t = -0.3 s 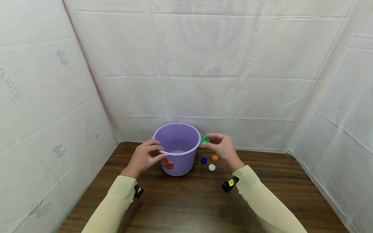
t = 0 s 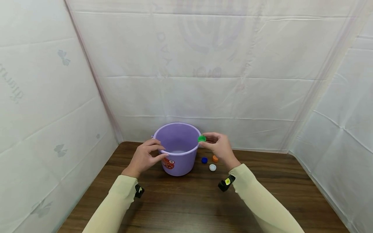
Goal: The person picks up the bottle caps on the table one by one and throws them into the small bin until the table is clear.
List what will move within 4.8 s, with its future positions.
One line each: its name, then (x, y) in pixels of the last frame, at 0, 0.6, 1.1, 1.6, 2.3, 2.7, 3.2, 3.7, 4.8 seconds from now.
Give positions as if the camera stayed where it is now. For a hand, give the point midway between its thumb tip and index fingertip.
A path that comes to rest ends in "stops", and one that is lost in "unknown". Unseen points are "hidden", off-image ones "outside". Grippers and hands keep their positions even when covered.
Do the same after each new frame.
green bottle cap: (202, 138) (197, 137) (192, 136) (190, 135) hidden hidden hidden hidden hidden
right hand: (195, 140) (190, 138) (185, 137) (184, 136) (183, 135) (187, 133) (195, 133) (202, 136) (210, 150)

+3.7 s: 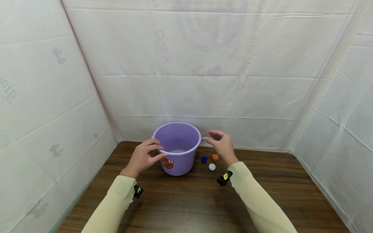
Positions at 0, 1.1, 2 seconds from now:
right hand: (201, 136) (209, 149) (210, 155)

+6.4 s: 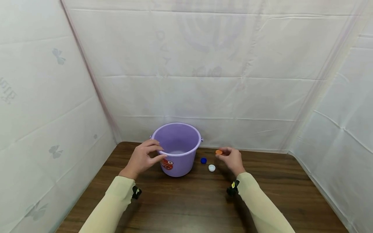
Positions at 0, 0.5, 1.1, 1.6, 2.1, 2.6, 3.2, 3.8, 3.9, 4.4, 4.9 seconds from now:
orange bottle cap: (219, 152) (217, 149) (213, 145) (207, 140) (200, 138) (194, 136) (190, 135) (188, 134) (188, 135) (173, 152) (173, 152)
right hand: (213, 153) (212, 150) (207, 146) (200, 142) (193, 139) (188, 138) (183, 137) (182, 136) (182, 136) (184, 135) (189, 135)

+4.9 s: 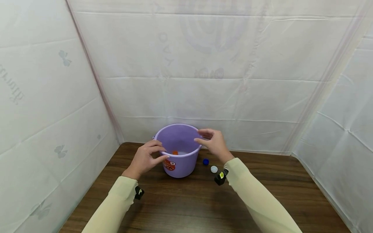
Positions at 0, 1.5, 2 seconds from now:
right hand: (191, 136) (205, 155) (208, 162)

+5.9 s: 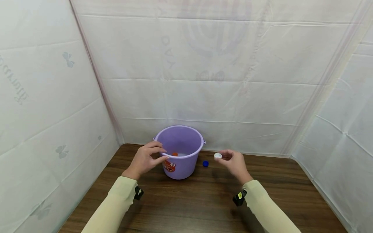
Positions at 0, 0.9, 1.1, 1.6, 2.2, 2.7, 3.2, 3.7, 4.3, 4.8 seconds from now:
white bottle cap: (218, 156) (214, 148) (213, 147) (207, 144) (201, 142) (196, 140) (193, 139) (193, 139) (182, 154) (182, 154)
right hand: (212, 157) (209, 150) (207, 148) (202, 146) (195, 143) (190, 142) (187, 141) (187, 141) (188, 137) (190, 137)

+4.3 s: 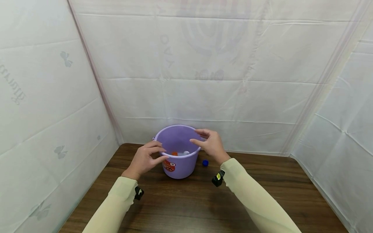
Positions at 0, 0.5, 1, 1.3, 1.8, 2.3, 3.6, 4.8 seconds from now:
right hand: (188, 136) (190, 137) (195, 139) (198, 141) (201, 144) (202, 149) (202, 161) (200, 163)

